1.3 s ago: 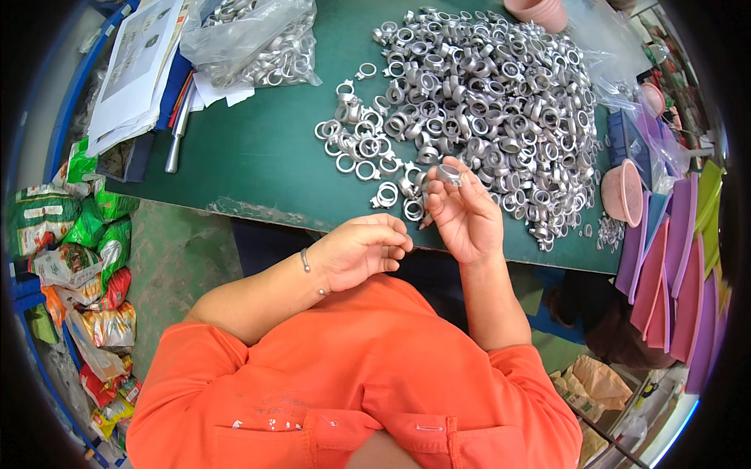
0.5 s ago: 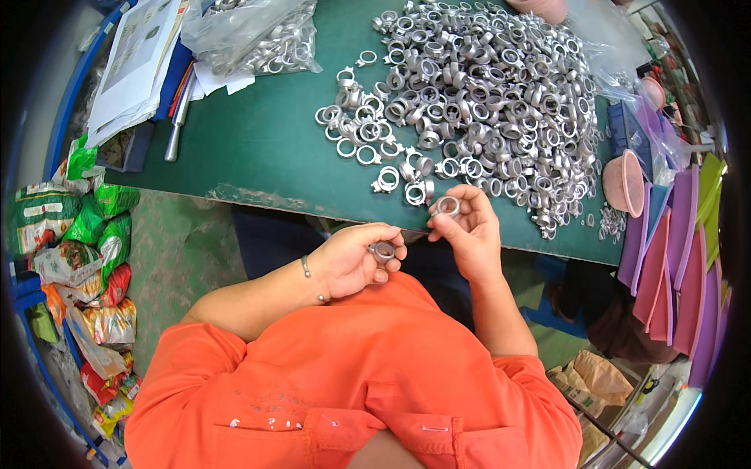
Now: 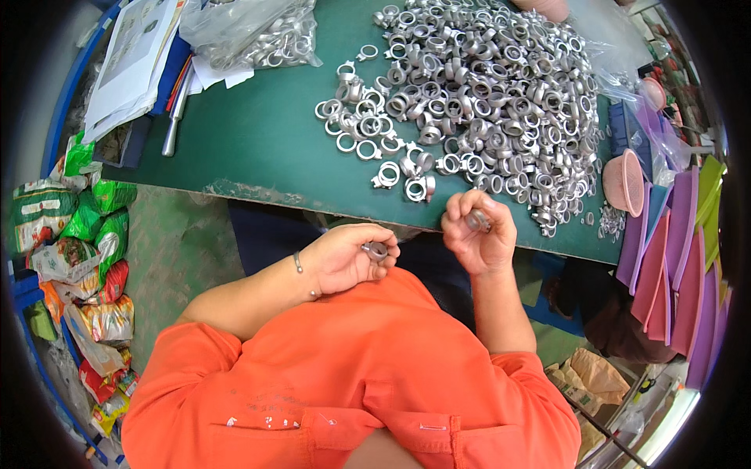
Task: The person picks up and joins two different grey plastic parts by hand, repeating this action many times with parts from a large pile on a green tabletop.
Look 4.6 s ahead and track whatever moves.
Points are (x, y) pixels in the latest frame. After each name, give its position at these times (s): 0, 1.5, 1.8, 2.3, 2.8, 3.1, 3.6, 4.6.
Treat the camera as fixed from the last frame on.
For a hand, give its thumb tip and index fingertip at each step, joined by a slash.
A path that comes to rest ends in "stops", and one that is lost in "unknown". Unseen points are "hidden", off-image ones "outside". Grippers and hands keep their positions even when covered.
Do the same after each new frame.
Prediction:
grey ring part: (478, 219) (350, 242) hidden hidden hidden hidden hidden hidden
grey ring part: hidden (424, 194) (426, 199) (413, 219) (395, 226) (373, 221) (380, 229) hidden
grey ring part: hidden (411, 192) (411, 192) (411, 192) (411, 192) (414, 196) (433, 199) hidden
grey ring part: hidden hidden hidden hidden hidden (410, 171) (410, 171) (429, 189)
left hand: (384, 228)/(391, 238) (359, 219)/(372, 221) (369, 229)/(383, 231) (397, 213)/(400, 205) (387, 211)/(399, 214) (370, 199)/(387, 214) (378, 210)/(388, 216) (359, 228)/(371, 226)
right hand: (488, 189)/(469, 205) (410, 206)/(427, 199) (409, 217)/(435, 198) (395, 238)/(437, 199) (386, 251)/(414, 225) (408, 207)/(420, 200) (457, 191)/(432, 180) (429, 182)/(423, 192)

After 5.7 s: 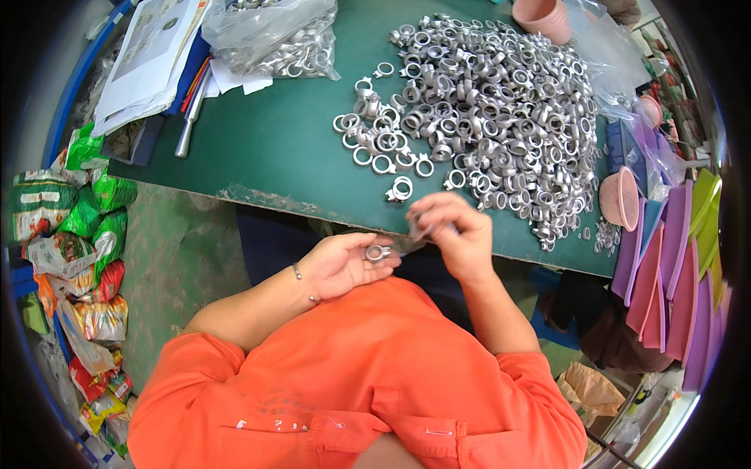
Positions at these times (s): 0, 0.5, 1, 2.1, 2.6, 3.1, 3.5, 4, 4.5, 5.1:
grey ring part: (401, 186) (407, 196) (363, 259) hidden hidden hidden hidden hidden hidden hidden
grey ring part: hidden (400, 186) (398, 187) (410, 181) (375, 247) hidden hidden hidden hidden hidden
grey ring part: hidden (423, 166) (423, 166) (423, 166) (423, 166) (411, 192) (364, 255) hidden hidden hidden
left hand: (372, 235)/(391, 241) (364, 228)/(379, 233) (374, 236)/(386, 249) (369, 232)/(378, 234) (375, 228)/(395, 244) (374, 237)/(393, 243) (367, 232)/(384, 239) (366, 214)/(374, 220) (394, 261)/(393, 252) (388, 169)/(392, 149)
right hand: (428, 226)/(420, 221) (408, 194)/(407, 190) (414, 203)/(402, 188) (411, 191)/(421, 189) (410, 231)/(404, 226) (415, 209)/(421, 199) (382, 239)/(378, 230) (350, 182)/(344, 150) (442, 206)/(457, 188) (424, 217)/(438, 212)

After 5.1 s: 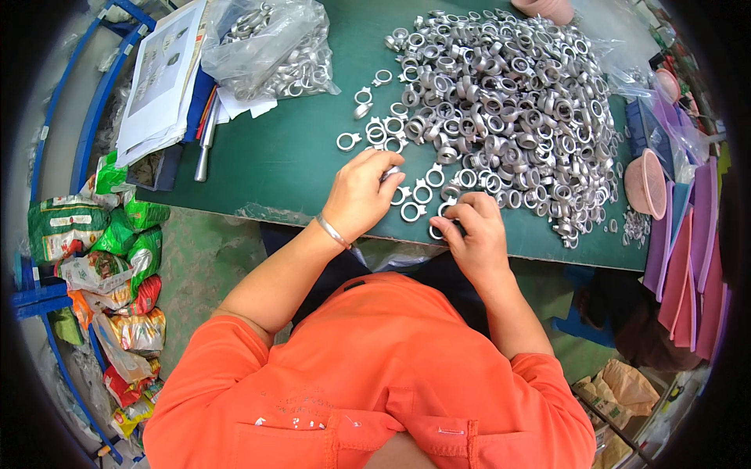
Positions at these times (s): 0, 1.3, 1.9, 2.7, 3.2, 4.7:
grey ring part: (411, 211) (411, 211) (412, 239) hidden hidden hidden
grey ring part: (437, 230) (438, 228) (450, 239) hidden hidden hidden
grey ring part: (398, 195) (398, 195) (398, 195) (401, 194) (403, 243) hidden
grey ring part: hidden (456, 209) (456, 209) (457, 213) (438, 253) hidden
grey ring part: (422, 193) (422, 193) (422, 193) (422, 193) (422, 193) (375, 261)
left hand: (396, 176)/(399, 156) (387, 254)/(389, 235) (400, 228)/(409, 227) (404, 205)/(401, 181) (399, 238)/(409, 229) (367, 247)/(374, 238)
right hand: (437, 222)/(450, 216) (434, 249)/(436, 237) (454, 230)/(446, 223) (458, 225)/(461, 219) (434, 249)/(424, 245) (424, 244)/(416, 240)

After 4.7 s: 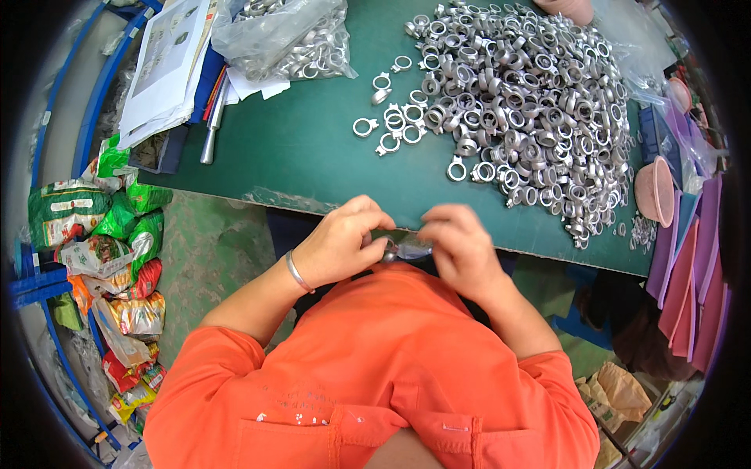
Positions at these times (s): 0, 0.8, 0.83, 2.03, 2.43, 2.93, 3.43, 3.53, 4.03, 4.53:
grey ring part: (456, 170) (423, 187) (421, 184) hidden hidden hidden hidden hidden hidden hidden
grey ring part: (483, 171) (454, 193) (456, 192) hidden hidden hidden hidden hidden hidden hidden
grey ring part: hidden hidden hidden hidden (401, 200) (411, 202) (438, 203) (432, 203) hidden hidden
left hand: (380, 236)/(388, 228) (426, 199)/(427, 174) (428, 198)/(428, 175) (382, 172)/(403, 137) (399, 201)/(402, 177) (407, 214)/(400, 200) (420, 208)/(419, 190) (423, 200)/(426, 182) (357, 99)/(353, 81) (396, 225)/(400, 181)
right hand: (439, 236)/(432, 231) (455, 209)/(467, 186) (458, 208)/(467, 185) (398, 187)/(394, 160) (452, 210)/(474, 181) (449, 206)/(472, 184) (432, 218)/(454, 193) (434, 221)/(457, 196) (485, 211)/(488, 204) (462, 224)/(481, 207)

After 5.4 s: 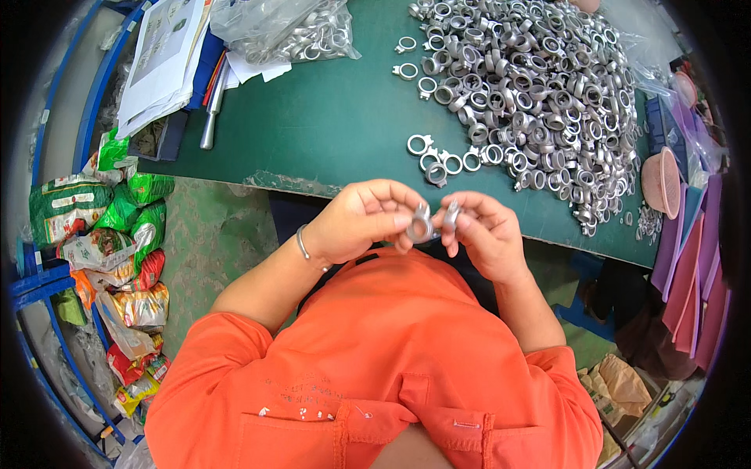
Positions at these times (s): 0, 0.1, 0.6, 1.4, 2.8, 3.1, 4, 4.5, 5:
grey ring part: (420, 225) (410, 247) hidden hidden hidden hidden hidden hidden hidden
grey ring part: (451, 217) (439, 245) hidden hidden hidden hidden hidden hidden hidden
grey ring part: (429, 161) (429, 161) (432, 161) (431, 198) hidden hidden hidden hidden hidden
grey ring part: (437, 174) (437, 174) (443, 181) (455, 199) hidden hidden hidden hidden hidden
grey ring part: (418, 144) (418, 144) (418, 144) (418, 144) (409, 163) (427, 181) hidden hidden hidden
grey ring part: (452, 163) (452, 163) (452, 163) (452, 163) (454, 180) (469, 184) hidden hidden hidden
grey ring part: hidden hidden hidden hidden hidden hidden (471, 166) (452, 186) (394, 237)
grey ring part: hidden hidden hidden hidden hidden hidden (487, 177) (480, 195) hidden
left hand: (405, 221)/(420, 210) (401, 243)/(412, 232) (421, 181)/(431, 162) (413, 198)/(419, 192) (410, 173)/(414, 153) (416, 177)/(426, 167) (465, 184)/(462, 168) (438, 189)/(445, 169) (396, 240)/(400, 226)
right hand: (455, 222)/(441, 206) (444, 239)/(428, 226) (441, 190)/(446, 168) (464, 201)/(460, 191) (446, 193)/(456, 170) (465, 183)/(456, 167) (483, 187)/(492, 183) (477, 195)/(472, 182) (449, 222)/(449, 207)

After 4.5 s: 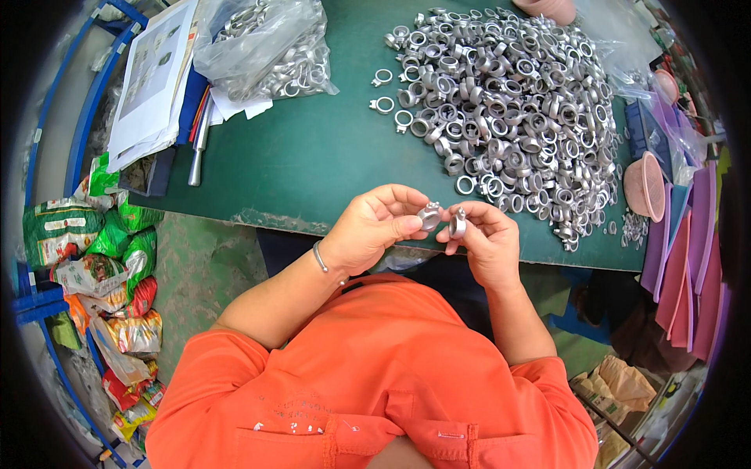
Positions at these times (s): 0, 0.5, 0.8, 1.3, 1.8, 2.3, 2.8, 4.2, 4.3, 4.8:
grey ring part: (429, 217) (377, 268) hidden hidden hidden hidden hidden hidden hidden hidden
grey ring part: (465, 184) (465, 184) (466, 183) (439, 213) (431, 220) hidden hidden hidden hidden hidden
grey ring part: hidden hidden (490, 187) (474, 207) (469, 214) (431, 250) (317, 64) hidden hidden hidden
left hand: (415, 221)/(422, 201) (378, 271)/(382, 257) (452, 212)/(456, 195) (432, 222)/(431, 198) (422, 227)/(428, 205) (390, 268)/(399, 247) (302, 68)/(298, 59) (400, 228)/(402, 204) (395, 227)/(395, 204) (396, 240)/(400, 209)
right hand: (454, 223)/(450, 211) (429, 251)/(428, 236) (487, 199)/(496, 179) (466, 218)/(485, 200) (465, 218)/(463, 213) (431, 253)/(428, 248) (502, 217)/(509, 202) (457, 227)/(466, 201) (452, 230)/(463, 202) (443, 232)/(453, 202)

